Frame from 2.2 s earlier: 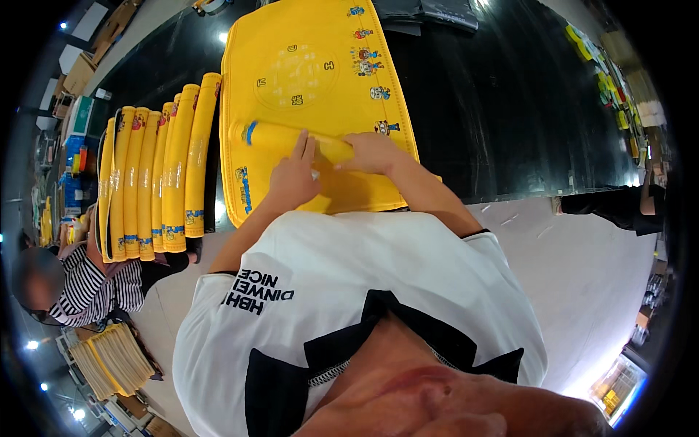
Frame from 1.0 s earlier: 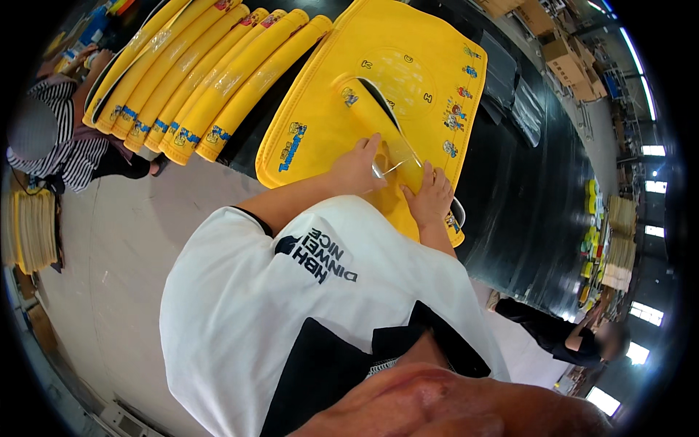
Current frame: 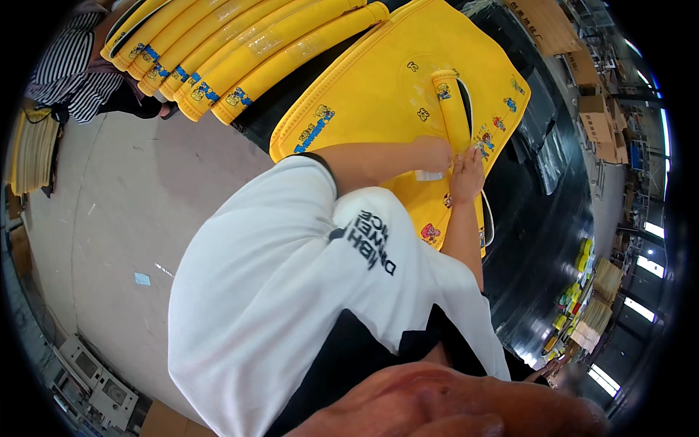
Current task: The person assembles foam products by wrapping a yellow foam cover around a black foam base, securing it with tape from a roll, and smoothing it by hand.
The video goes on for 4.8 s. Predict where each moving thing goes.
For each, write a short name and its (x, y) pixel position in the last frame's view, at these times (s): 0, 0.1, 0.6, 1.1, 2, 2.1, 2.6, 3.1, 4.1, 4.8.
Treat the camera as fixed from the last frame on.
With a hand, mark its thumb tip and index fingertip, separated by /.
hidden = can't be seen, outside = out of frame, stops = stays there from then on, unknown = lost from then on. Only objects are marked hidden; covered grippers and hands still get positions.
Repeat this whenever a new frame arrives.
yellow printed foam mat with black backing: (459, 147) (464, 143) (457, 118) (220, 31) (182, 79) stops
roll of clear tape: (429, 173) (416, 183) (342, 142) (262, 106) stops
yellow printed foam mat with black backing: (421, 109) (421, 109) (421, 109) (421, 109) (421, 109) (421, 109) (420, 124) (419, 135) (407, 141) (407, 146)
left hand: (446, 164)/(438, 164) (431, 187)/(423, 185) (272, 136)/(271, 138) (279, 131)/(285, 108) (286, 168)/(280, 148) (284, 166)/(280, 145) (321, 176)/(336, 157) (325, 179)/(342, 164) (313, 156)/(315, 141) (300, 154)/(300, 148)
right hand: (458, 155)/(471, 145) (470, 153)/(479, 145) (459, 137)/(479, 118) (248, 47)/(243, 20) (331, 196)/(342, 165) (333, 196)/(342, 167) (339, 201)/(342, 178) (338, 201)/(340, 180) (366, 220)/(373, 197) (366, 221)/(371, 197)

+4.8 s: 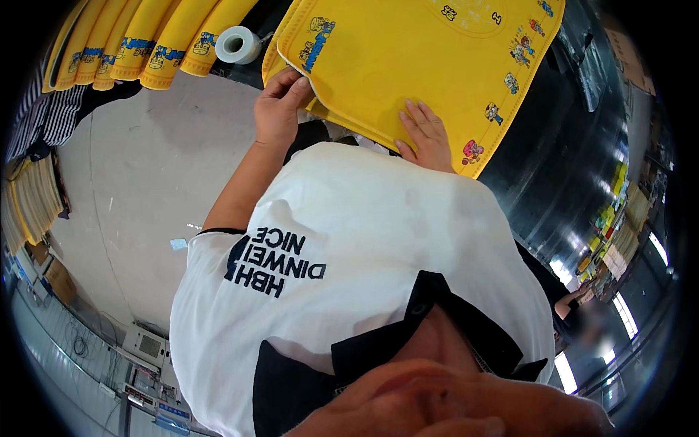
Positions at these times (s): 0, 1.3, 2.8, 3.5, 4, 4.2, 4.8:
yellow printed foam mat with black backing: (431, 49) (439, 32) (436, 14) (450, 9) (449, 10) outside (441, 0)
left hand: (303, 81)/(302, 73) (295, 73)/(303, 67) (352, 101)/(356, 91) (380, 63)/(380, 63) (384, 70)/(376, 58) (391, 65)/(377, 36) (377, 75)/(391, 49)
right hand: (398, 142)/(400, 114) (396, 146)/(401, 115) (474, 154)/(486, 150) (504, 138)/(494, 125) (499, 136)/(481, 120) (529, 141)/(506, 125) (497, 104)/(486, 96)

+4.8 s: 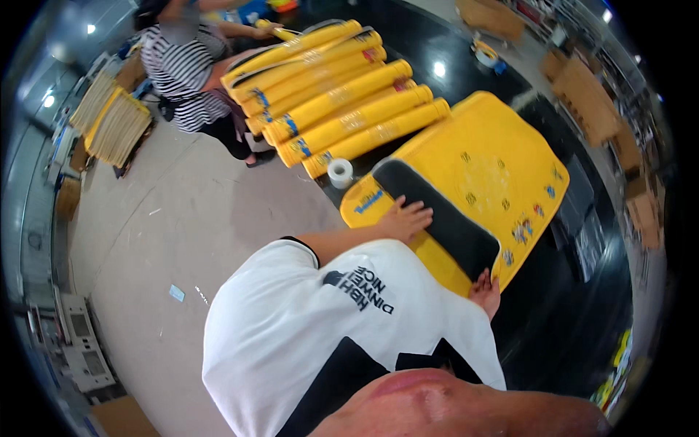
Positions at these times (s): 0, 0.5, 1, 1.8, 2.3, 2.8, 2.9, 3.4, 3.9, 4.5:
yellow printed foam mat with black backing: (472, 191) (474, 189) (475, 189) (474, 189) (566, 173) (511, 187) (522, 178) (475, 207) stops
left hand: (411, 238)/(426, 221) (395, 172)/(384, 149) (395, 156)/(395, 152) (394, 159)/(392, 153) (419, 5)/(402, 2) unknown

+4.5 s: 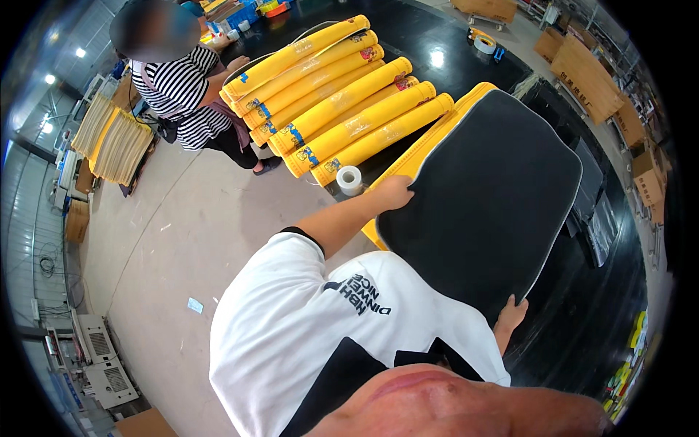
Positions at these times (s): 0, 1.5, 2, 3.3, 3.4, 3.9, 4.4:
yellow printed foam mat with black backing: (486, 202) (483, 210) (481, 209) (483, 224) (478, 224) (478, 222) (478, 219)
left hand: (412, 195)/(409, 187) (370, 246)/(394, 228) (399, 208)/(397, 205) (394, 241)/(404, 236) (395, 242)/(403, 236) (404, 229)/(401, 225) (415, 221)/(412, 215)
right hand: (512, 297)/(518, 297) (454, 329)/(472, 306) (469, 313)/(472, 304) (452, 300)/(457, 291) (454, 298)/(458, 291) (470, 290)/(472, 293) (472, 286)/(478, 282)

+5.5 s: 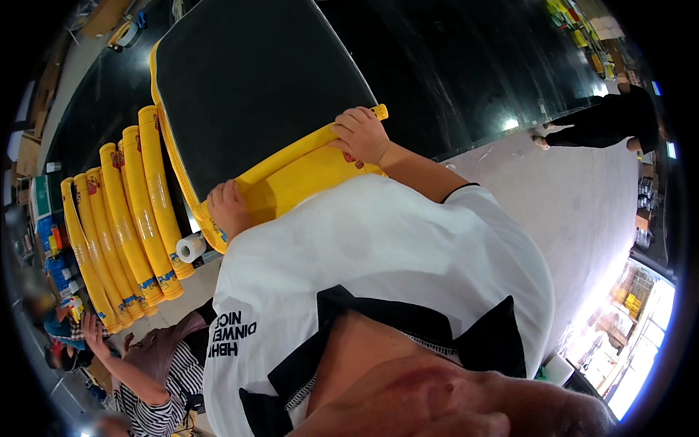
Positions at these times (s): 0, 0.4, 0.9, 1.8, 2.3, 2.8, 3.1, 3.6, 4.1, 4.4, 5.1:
yellow printed foam mat with black backing: (265, 98) (260, 87) (254, 79) (239, 55) (236, 41) (241, 78) (260, 113) (252, 97) (259, 112) (283, 144) (272, 105)
left hand: (237, 185)/(230, 180) (223, 155)/(218, 145) (241, 150)/(233, 137) (238, 103)/(223, 88) (210, 44)/(195, 41) (246, 118)/(234, 96) (286, 146)/(258, 121) (199, 139)/(180, 150) (215, 167)/(191, 176) (229, 210)/(213, 209) (243, 126)/(223, 113)
right hand: (336, 143)/(328, 130) (311, 99)/(308, 82) (300, 119)/(296, 106) (263, 83)/(265, 76) (256, 66)/(249, 44) (288, 90)/(282, 70) (323, 120)/(313, 99) (355, 54)/(378, 47) (366, 45)/(372, 47) (387, 66)/(389, 68) (355, 45)/(357, 53)

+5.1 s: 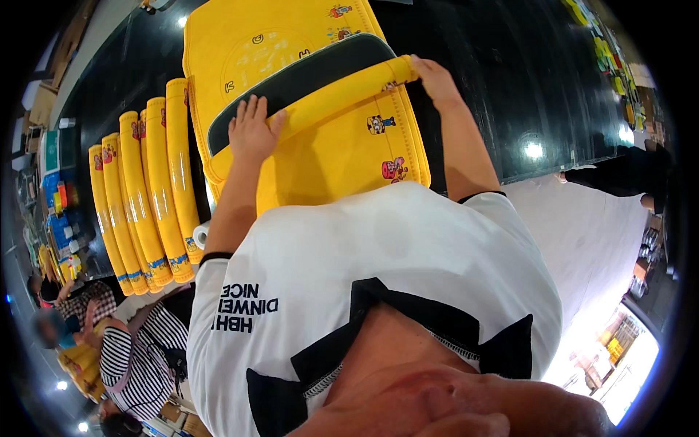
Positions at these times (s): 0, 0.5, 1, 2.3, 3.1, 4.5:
roll of clear tape: (202, 235) (202, 235) (202, 235) (311, 129) (286, 102) (307, 104)
yellow printed foam mat with black backing: (313, 101) (309, 107) (315, 155) (317, 172) (332, 183) (316, 153)
left hand: (279, 117)/(260, 99) (296, 144)/(281, 119) (317, 170)/(304, 144) (300, 126)/(305, 108) (321, 157)/(323, 147) (305, 115)/(292, 102)
right hand: (410, 56)/(409, 62) (411, 59)/(413, 69) (334, 162)/(319, 135) (323, 146)/(322, 138) (349, 194)/(340, 184) (336, 169)/(341, 140)

